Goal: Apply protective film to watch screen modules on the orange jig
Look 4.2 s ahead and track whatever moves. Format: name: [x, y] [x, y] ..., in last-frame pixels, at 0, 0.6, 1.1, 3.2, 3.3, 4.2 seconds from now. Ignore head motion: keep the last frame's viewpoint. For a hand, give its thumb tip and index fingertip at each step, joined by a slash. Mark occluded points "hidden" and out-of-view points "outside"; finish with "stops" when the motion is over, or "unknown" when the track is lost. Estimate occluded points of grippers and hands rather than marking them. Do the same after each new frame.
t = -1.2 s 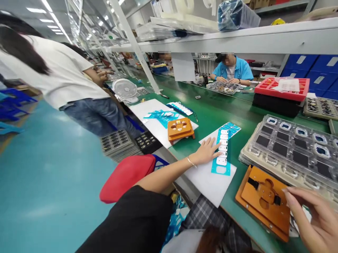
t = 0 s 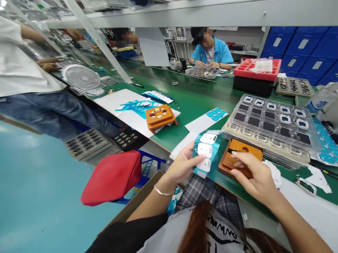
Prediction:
blue film strip with white stickers: [205, 150] [234, 145] [227, 153] [201, 133] [198, 133] [197, 136]
white watch screen module: hidden hidden hidden hidden [260, 163] [244, 154]
white die-cut film sticker: [203, 164] [232, 161] hidden hidden hidden hidden
left hand: [207, 154]/[208, 141] [222, 161]/[221, 169] [220, 165]/[223, 172] [210, 139]/[207, 129] [213, 134]/[212, 125] [236, 153]/[237, 151]
right hand: [232, 171]/[229, 157] [233, 167]/[233, 161] [236, 170]/[240, 163] unknown

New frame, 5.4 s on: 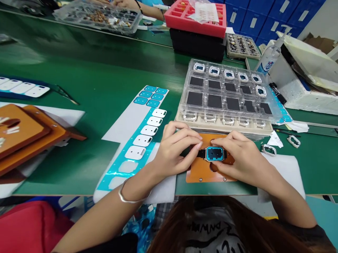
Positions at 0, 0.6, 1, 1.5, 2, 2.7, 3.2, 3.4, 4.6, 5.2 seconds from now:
white watch screen module: [215, 153] [214, 153] [215, 153] [215, 154] [216, 154] [204, 161] [200, 167] [202, 169] [181, 140] [205, 167]
white die-cut film sticker: hidden hidden hidden hidden hidden [205, 161] [202, 167] [203, 173] [241, 149] hidden
left hand: [198, 143]/[201, 147] [198, 142]/[201, 146] [191, 135]/[195, 139] [147, 116]/[153, 118] [188, 150]/[195, 144] [208, 192]/[208, 145] [206, 192]/[200, 148] [207, 196]/[209, 163] [156, 144]/[187, 131] [192, 184]/[214, 159]
right hand: [216, 161]/[209, 148] [214, 163]/[212, 150] [212, 171]/[209, 138] [180, 180]/[163, 154] [211, 168]/[213, 151] [212, 163]/[210, 150] [206, 167]/[203, 165] [206, 171]/[205, 166] [244, 145]/[242, 147] [218, 165]/[211, 157]

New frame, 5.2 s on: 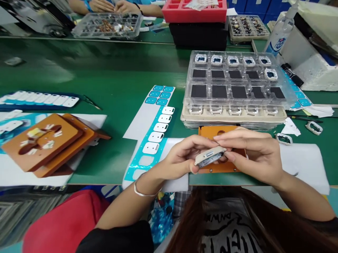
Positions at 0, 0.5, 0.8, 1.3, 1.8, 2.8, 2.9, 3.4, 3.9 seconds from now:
white watch screen module: [210, 156] [212, 161] [213, 162] [216, 166] [207, 167] [210, 168] [210, 168] [213, 168] [215, 167]
left hand: [198, 172]/[219, 148] [199, 181]/[218, 153] [201, 185]/[220, 156] [207, 187]/[226, 158] [191, 187]/[216, 158] [198, 186]/[221, 156] [201, 185]/[224, 156] [202, 186]/[223, 156] [206, 184]/[224, 157]
right hand: [225, 154]/[215, 145] [223, 157]/[214, 150] [220, 159]/[215, 154] [210, 169]/[219, 156] [217, 167]/[210, 152] [215, 165]/[215, 156] [216, 163]/[216, 156] [213, 168]/[217, 158] [209, 171]/[219, 157]

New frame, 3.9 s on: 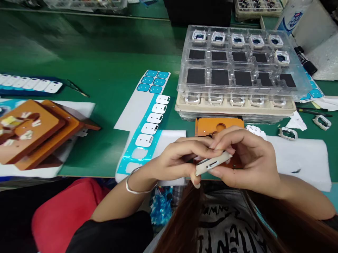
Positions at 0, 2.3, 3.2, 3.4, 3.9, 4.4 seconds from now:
white watch screen module: [213, 162] [54, 54] stops
clear plastic tray of screens: [240, 60] [240, 69] [175, 96] [134, 115] outside outside
left hand: [201, 187]/[224, 157] [192, 64]/[198, 68] [96, 126]/[92, 106] [19, 160]/[8, 134] outside outside
right hand: [206, 171]/[217, 157] [297, 74]/[286, 77] [244, 107]/[241, 92] [232, 123]/[225, 100] [222, 137]/[215, 122] [220, 143]/[215, 138]

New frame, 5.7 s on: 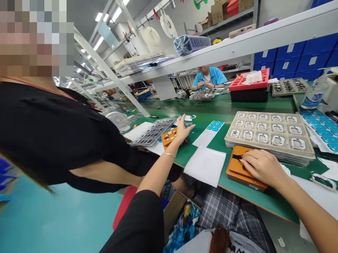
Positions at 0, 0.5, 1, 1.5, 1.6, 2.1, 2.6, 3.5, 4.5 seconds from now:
blue film strip with white stickers: [187, 121] [194, 131] [196, 132] [199, 133] stops
white sheet with blue stickers: [208, 134] [208, 134] [208, 134] [214, 131] [217, 131] [211, 109] [242, 131] [238, 130] [238, 130]
pile of white backing papers: [285, 170] [285, 170] [285, 170] [285, 170] [285, 170] [285, 170] [285, 170] [272, 176] [276, 171]
left hand: [194, 123]/[187, 113] [191, 126]/[190, 128] unknown
right hand: [243, 159]/[243, 162] [252, 149]/[250, 150] [284, 133]/[284, 129] [288, 132]/[287, 128] [289, 132]/[287, 128] [289, 131]/[291, 124] [295, 135]/[286, 127] [279, 178]/[265, 166] [283, 174]/[267, 165]

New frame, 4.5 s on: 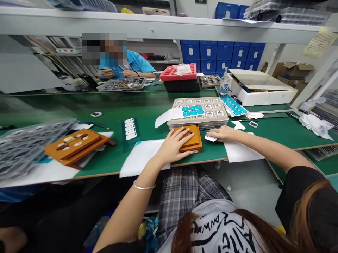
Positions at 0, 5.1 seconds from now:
left hand: [193, 152]/[194, 134] [158, 196]/[160, 194]
right hand: [216, 137]/[207, 136] [213, 129]/[207, 130]

